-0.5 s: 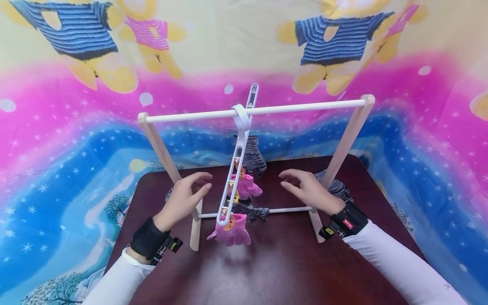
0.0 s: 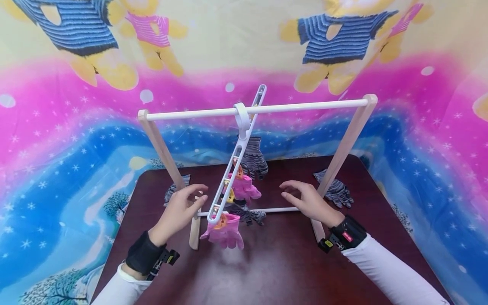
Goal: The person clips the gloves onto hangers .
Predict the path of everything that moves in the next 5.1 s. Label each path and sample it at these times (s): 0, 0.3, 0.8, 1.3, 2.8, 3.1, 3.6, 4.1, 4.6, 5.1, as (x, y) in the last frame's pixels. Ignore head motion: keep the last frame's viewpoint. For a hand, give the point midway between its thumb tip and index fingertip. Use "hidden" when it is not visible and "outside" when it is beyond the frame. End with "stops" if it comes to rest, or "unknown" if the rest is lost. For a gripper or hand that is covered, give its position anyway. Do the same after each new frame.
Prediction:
grey striped knit glove: (175, 188) (175, 188) (175, 188) (175, 188) (175, 188) (175, 188) (176, 194) (179, 198) (179, 204) (177, 206)
left hand: (210, 194) (205, 197) (195, 203) (175, 200) (170, 191) (171, 187) (173, 186) (180, 190) (179, 196) (178, 203)
right hand: (284, 191) (284, 198) (283, 215) (274, 227) (260, 231) (258, 232) (249, 234) stops

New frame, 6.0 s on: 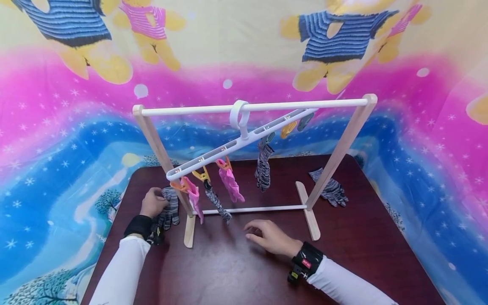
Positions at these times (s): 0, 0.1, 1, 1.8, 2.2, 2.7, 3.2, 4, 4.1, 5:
grey striped knit glove: (169, 208) (168, 208) (167, 208) (168, 212) (171, 212) (175, 212) (176, 214) (186, 214) (189, 214) (203, 188)
left hand: (165, 198) (163, 196) (163, 203) (166, 210) (169, 208) (172, 208) (173, 209) (186, 207) (188, 206) (200, 191)
right hand: (247, 234) (248, 233) (262, 225) (277, 200) (291, 163) (291, 135) (283, 123) (274, 114) (273, 114) (270, 113)

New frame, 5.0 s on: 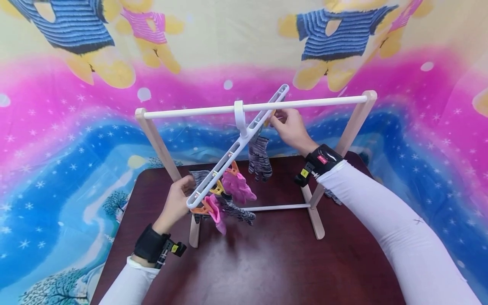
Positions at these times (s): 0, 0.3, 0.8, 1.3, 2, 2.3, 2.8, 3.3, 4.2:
grey striped knit glove: (206, 188) (210, 179) (217, 168) (220, 158) (223, 148) (223, 141) (226, 142) (229, 148) (230, 152)
left hand: (203, 191) (208, 185) (215, 173) (218, 163) (219, 147) (220, 137) (223, 135) (228, 146) (230, 151)
right hand: (271, 113) (270, 113) (267, 116) (262, 119) (253, 116) (249, 116) stops

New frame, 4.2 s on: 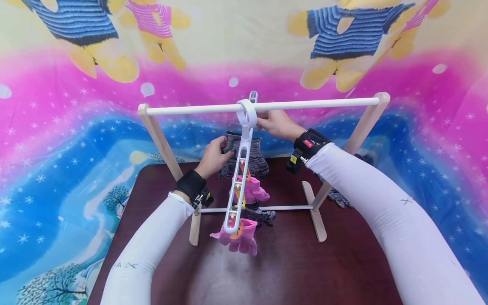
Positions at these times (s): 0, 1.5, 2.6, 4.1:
right hand: (252, 116) (254, 122) (252, 122) (253, 127)

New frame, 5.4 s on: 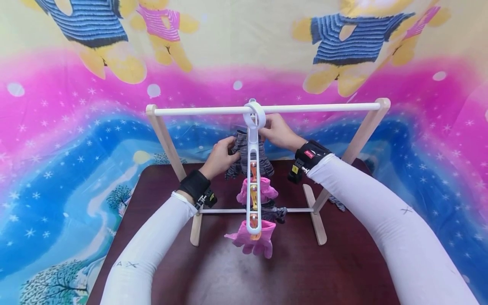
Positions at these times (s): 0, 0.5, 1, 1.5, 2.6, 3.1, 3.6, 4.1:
grey striped knit glove: (241, 151) (240, 151) (238, 148) (238, 143) (257, 141) stops
left hand: (243, 150) (243, 147) (238, 145) (235, 141) (224, 150) (221, 159) (220, 173) (218, 182)
right hand: (258, 129) (257, 127) (256, 124) (264, 126) (276, 149) (281, 155) (283, 168) (285, 178)

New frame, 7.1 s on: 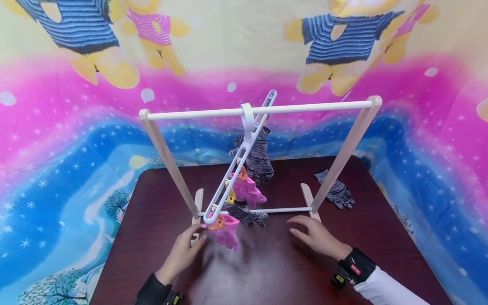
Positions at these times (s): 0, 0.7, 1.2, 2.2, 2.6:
left hand: (208, 232) (217, 242) (229, 249) (253, 262) (255, 259)
right hand: (291, 227) (300, 227) (313, 225) (338, 206) (344, 190)

